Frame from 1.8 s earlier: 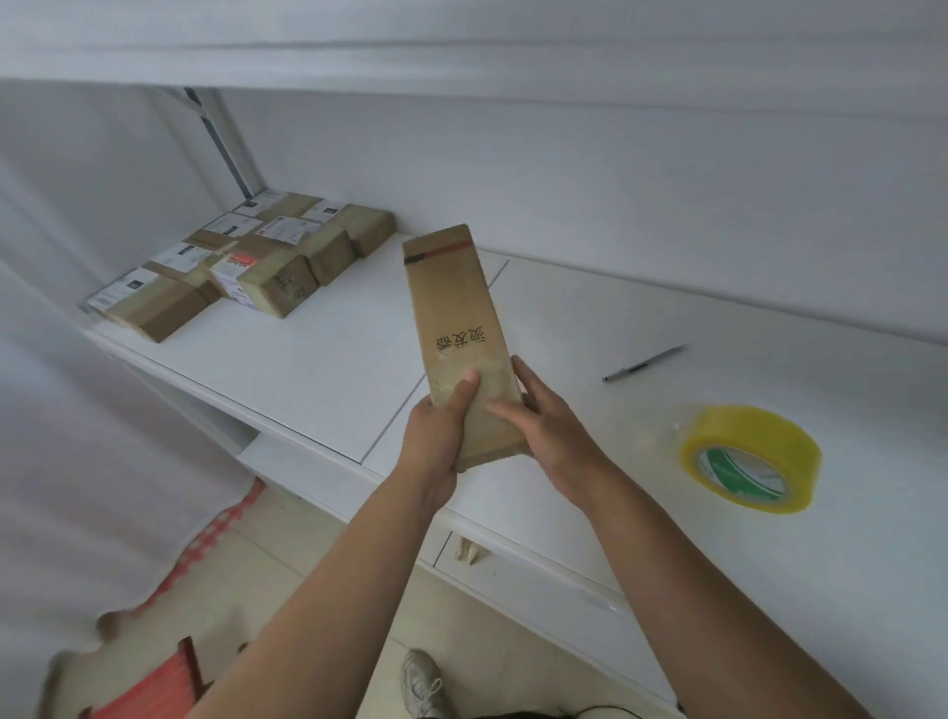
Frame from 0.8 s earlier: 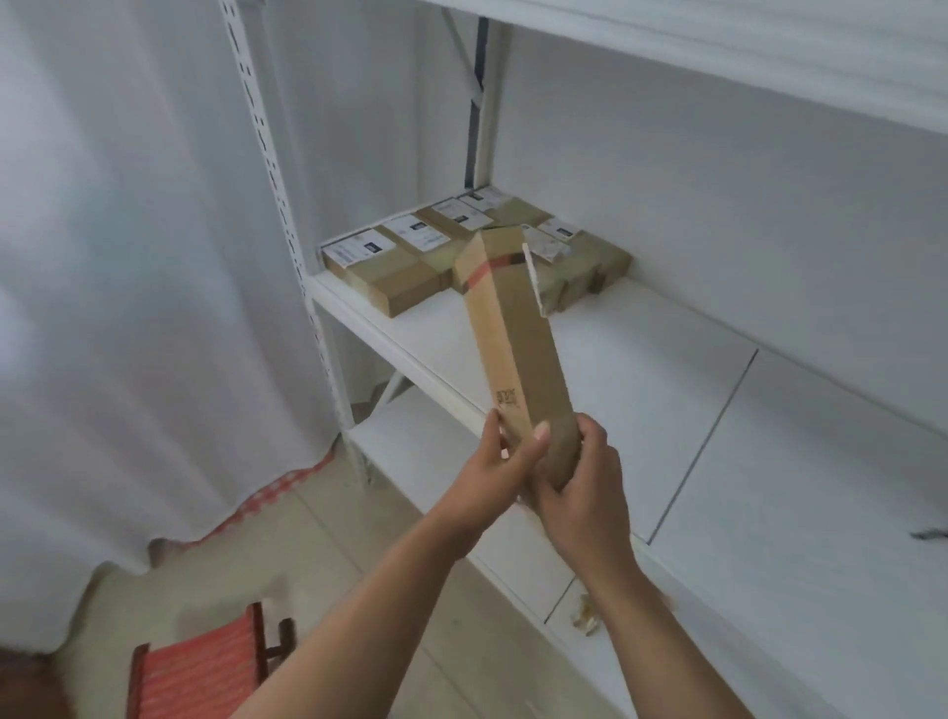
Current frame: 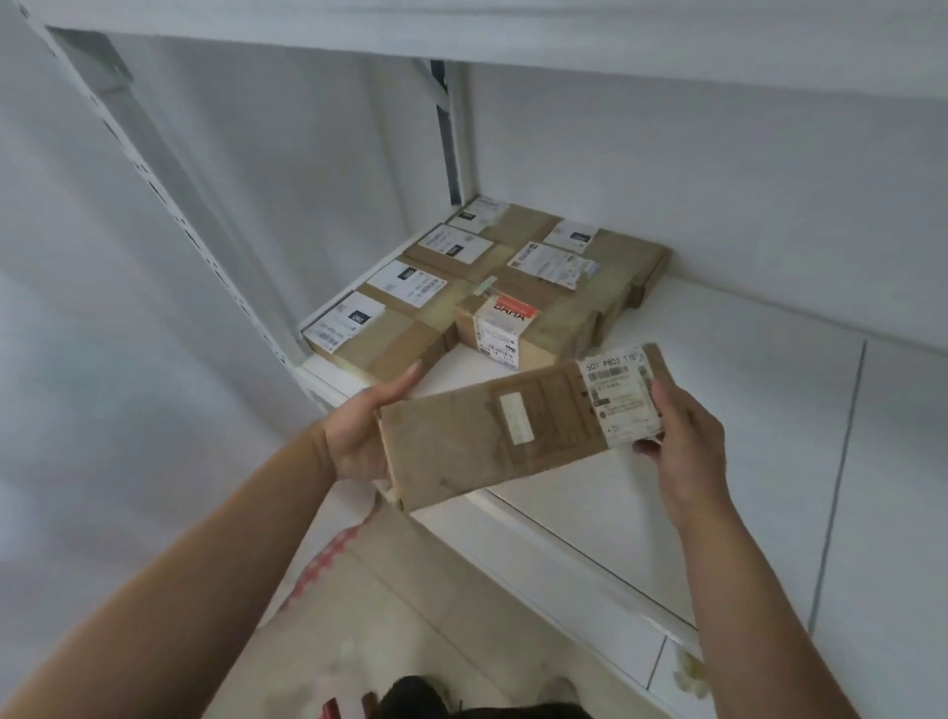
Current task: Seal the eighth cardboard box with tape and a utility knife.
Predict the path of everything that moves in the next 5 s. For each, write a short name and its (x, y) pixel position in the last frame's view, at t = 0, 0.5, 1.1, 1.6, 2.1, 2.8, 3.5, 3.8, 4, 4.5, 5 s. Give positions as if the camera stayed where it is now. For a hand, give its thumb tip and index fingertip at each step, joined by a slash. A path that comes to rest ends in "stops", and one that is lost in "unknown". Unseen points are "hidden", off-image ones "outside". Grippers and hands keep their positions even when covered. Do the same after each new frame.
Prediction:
long brown cardboard box: (521, 427) (554, 408) (544, 410) (529, 399) stops
left hand: (428, 373)/(470, 416) (464, 371)/(450, 338) (461, 395)/(453, 364) (480, 384)/(462, 373) outside outside outside outside outside outside outside
right hand: (656, 384)/(633, 389) (631, 412)/(637, 438) (588, 428)/(587, 454) (608, 431)/(596, 449) outside outside outside outside outside outside outside

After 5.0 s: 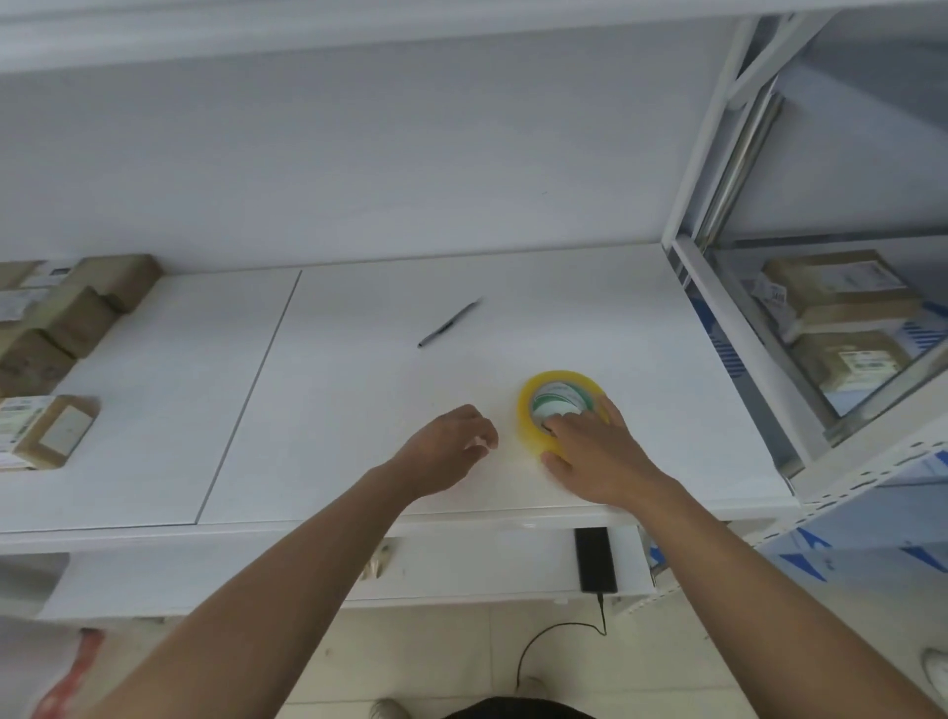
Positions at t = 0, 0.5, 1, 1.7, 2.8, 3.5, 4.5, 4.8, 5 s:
yellow roll of packing tape: (561, 409) (588, 400) (690, 407) stops
slim metal utility knife: (449, 323) (449, 323) (449, 323) (449, 323) (514, 356) (496, 369) (487, 364) (497, 365) (527, 368)
left hand: (480, 446)/(489, 446) (523, 430)/(523, 432) (600, 407)/(608, 408) (489, 358)/(489, 343) (496, 406)/(505, 407) (495, 331)/(518, 351) (481, 304)/(502, 317) (489, 310)/(512, 319) (521, 363)/(537, 367)
right hand: (540, 450)/(545, 430) (588, 437)/(583, 420) (661, 432)/(671, 434) (620, 421)/(667, 397) (499, 363)/(490, 382) (499, 370)/(490, 416) (491, 372)/(473, 392) (502, 382)/(483, 367) (531, 390)/(534, 397)

